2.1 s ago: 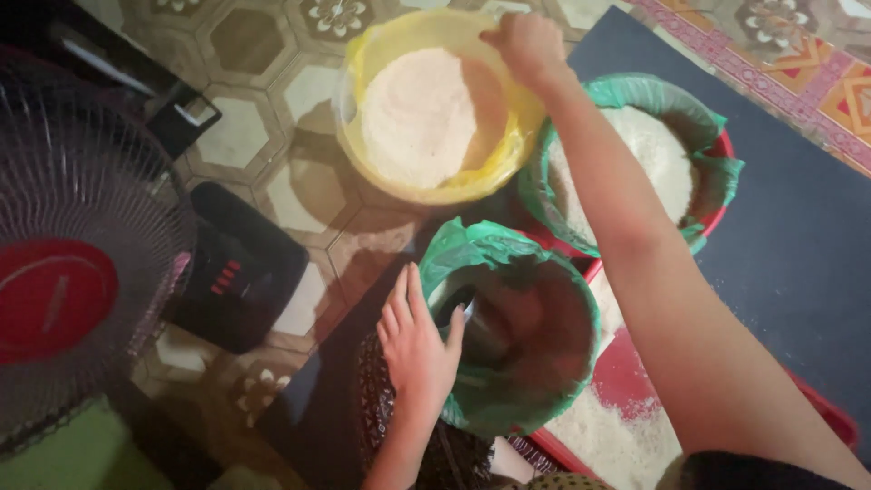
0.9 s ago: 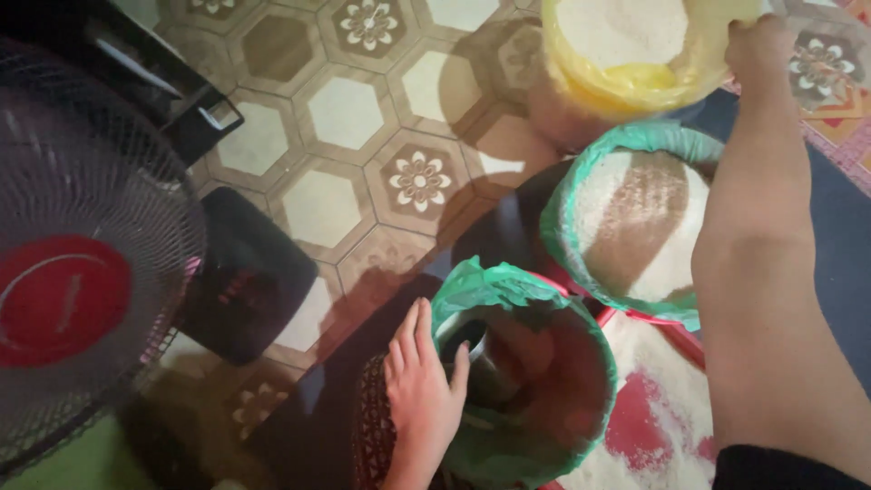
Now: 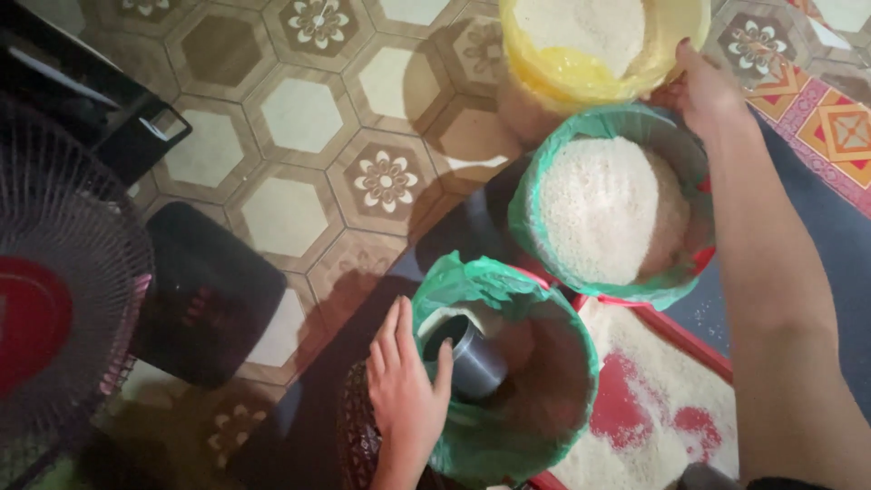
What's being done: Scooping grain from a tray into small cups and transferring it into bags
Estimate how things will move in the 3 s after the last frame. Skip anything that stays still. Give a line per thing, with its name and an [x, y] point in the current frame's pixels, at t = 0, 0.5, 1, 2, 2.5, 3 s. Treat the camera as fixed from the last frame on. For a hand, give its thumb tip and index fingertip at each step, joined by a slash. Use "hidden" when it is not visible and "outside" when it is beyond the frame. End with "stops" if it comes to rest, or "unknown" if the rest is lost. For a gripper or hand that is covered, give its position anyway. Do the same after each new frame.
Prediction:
white bucket with yellow bag liner: [599, 52] [527, 25] [560, 30] hidden hidden outside
left hand: [448, 347]/[401, 303] [450, 342]/[409, 302] [448, 343]/[407, 303] [449, 348]/[413, 306] [436, 369]/[403, 329] [438, 368]/[400, 330]
right hand: [683, 42]/[665, 50] outside outside unknown

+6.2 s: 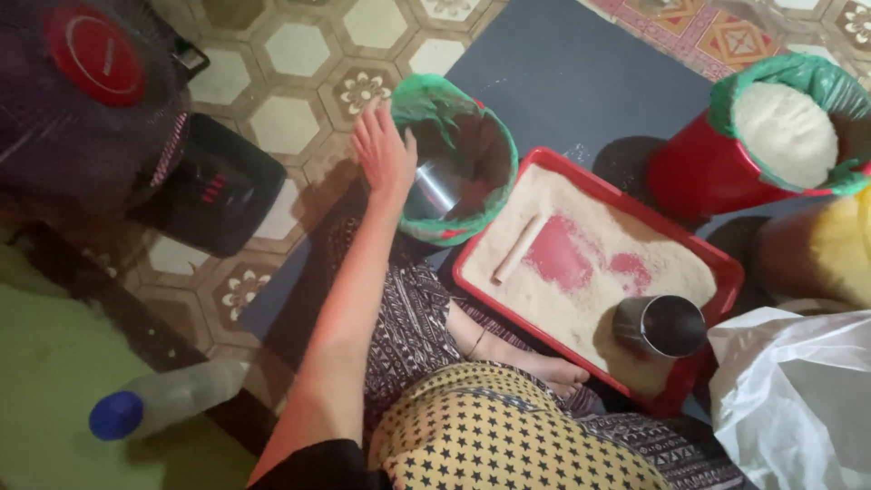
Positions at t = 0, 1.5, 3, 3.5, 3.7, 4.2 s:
small steel cup: [438, 188] [582, 259] [561, 302] stops
large dark steel cup: [660, 327] [663, 321] [658, 317] [655, 307] stops
left hand: [410, 136]/[391, 109] [591, 276]/[589, 260] [556, 254]/[557, 224] [548, 248]/[552, 217] stops
right hand: [747, 270]/[788, 242] [624, 336]/[634, 330] [662, 306]/[684, 288] [654, 305]/[678, 284] stops

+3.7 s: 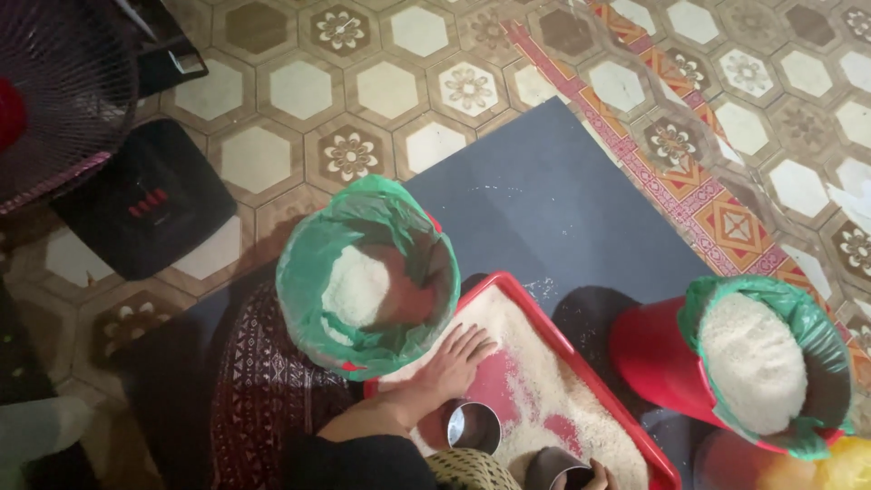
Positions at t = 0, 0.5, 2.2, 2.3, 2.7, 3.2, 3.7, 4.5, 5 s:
small steel cup: [471, 427] [471, 427] [459, 407] [447, 379] [476, 436] [489, 408] [470, 429] [470, 429] [479, 413]
large dark steel cup: [561, 472] [556, 480] outside outside outside outside [542, 476] outside outside
short pale leveling stick: [445, 383] [445, 383] [445, 383] [445, 383] [445, 383] [445, 383] [440, 408] outside outside
left hand: [475, 368]/[492, 339] [471, 370]/[487, 343] [438, 388]/[437, 399] [448, 405]/[447, 394] [478, 424]/[470, 405] [486, 414]/[489, 409] [436, 386]/[439, 376] [467, 436]/[473, 419] [473, 420]/[496, 366]
right hand: [558, 471]/[591, 457] [555, 477]/[586, 463] outside outside [499, 478]/outside [533, 484]/outside [496, 462]/[539, 478] outside outside

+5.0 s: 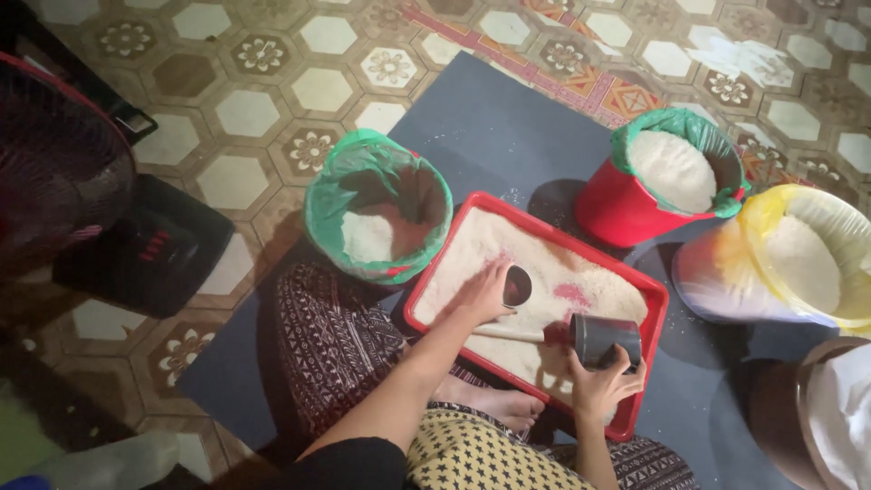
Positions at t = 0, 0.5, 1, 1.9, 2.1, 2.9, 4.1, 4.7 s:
small steel cup: [512, 287] [445, 215] [320, 161] [508, 271] [496, 283] [473, 263] [512, 276] [512, 276]
large dark steel cup: [606, 342] [606, 346] [595, 340] [615, 305] [598, 283] [622, 331] [560, 257] [622, 325]
short pale leveling stick: [510, 333] [510, 333] [510, 333] [510, 333] [510, 333] [510, 333] [498, 338] [526, 290]
left hand: [511, 311]/[509, 260] [477, 244]/[404, 186] [353, 184]/[402, 168] [519, 296]/[507, 239] [499, 307]/[495, 256] [492, 273]/[485, 269] [511, 312]/[513, 299] [506, 295]/[500, 278]
right hand: [569, 351]/[616, 347] [577, 352]/[627, 355] [567, 350]/[616, 349] [584, 306]/[637, 305] [563, 301]/[608, 281] [582, 336]/[631, 327] [526, 289]/[572, 263] [579, 337]/[630, 333]

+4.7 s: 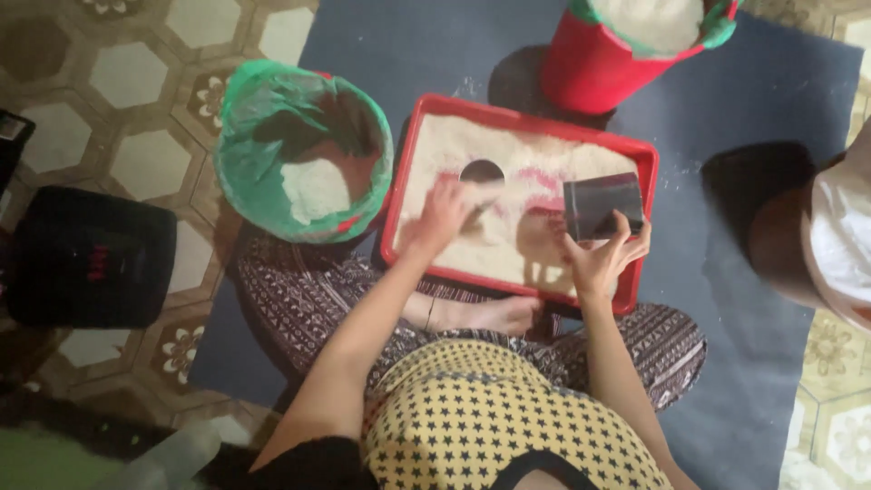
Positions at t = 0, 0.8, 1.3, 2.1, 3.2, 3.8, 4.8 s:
small steel cup: [480, 182] [480, 185] [387, 172] [304, 148] [454, 185] [457, 208] [474, 191]
large dark steel cup: [603, 207] [601, 219] [599, 217] [594, 216] [593, 248] [568, 231] [533, 146]
short pale leveling stick: [497, 195] [501, 237] [501, 237] [501, 237] [526, 235] [521, 182] hidden
left hand: [478, 206]/[467, 190] [487, 213]/[476, 201] [415, 191]/[338, 135] [328, 172]/[336, 89] [503, 240]/[505, 226] [483, 221]/[476, 215] [531, 203]/[531, 183]
right hand: [561, 231]/[613, 214] [567, 238]/[619, 225] [567, 233]/[617, 219] [563, 237]/[614, 217] [560, 261]/[608, 241] [532, 240]/[582, 221] [501, 195]/[541, 147]

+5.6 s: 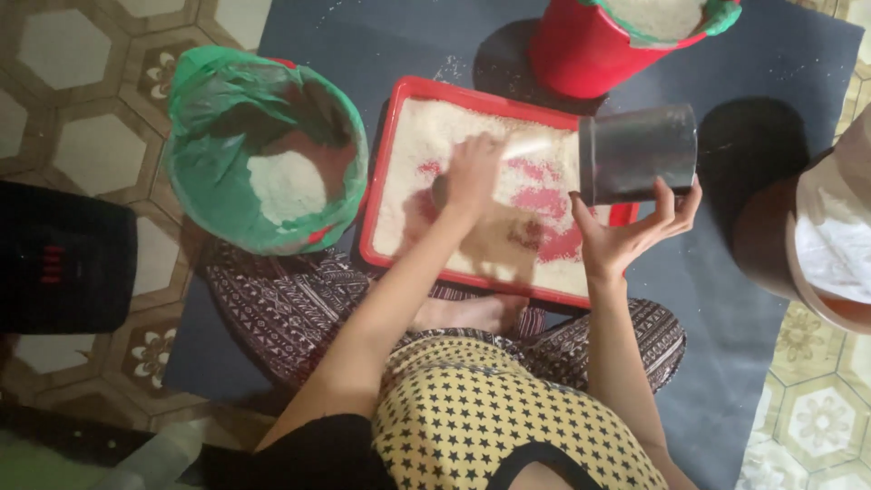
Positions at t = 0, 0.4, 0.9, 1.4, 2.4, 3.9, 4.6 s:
small steel cup: [449, 193] [449, 190] [447, 235] [248, 127] [475, 162] [511, 177] [464, 181]
large dark steel cup: [637, 155] [568, 222] [567, 221] [562, 216] [537, 162] [558, 200] [521, 144]
short pale leveling stick: [520, 147] [482, 255] [482, 255] [482, 255] [482, 255] [482, 255] [493, 245]
left hand: [501, 154]/[505, 146] [484, 211]/[477, 176] [468, 263]/[410, 185] [280, 157]/[276, 88] [485, 184]/[464, 127] [501, 173]/[490, 163] [469, 236]/[471, 227]
right hand: [564, 186]/[649, 179] [534, 240]/[583, 222] [538, 235]/[591, 220] [536, 233]/[586, 213] [515, 199]/[554, 154] [564, 204]/[593, 204] [493, 186]/[529, 150]

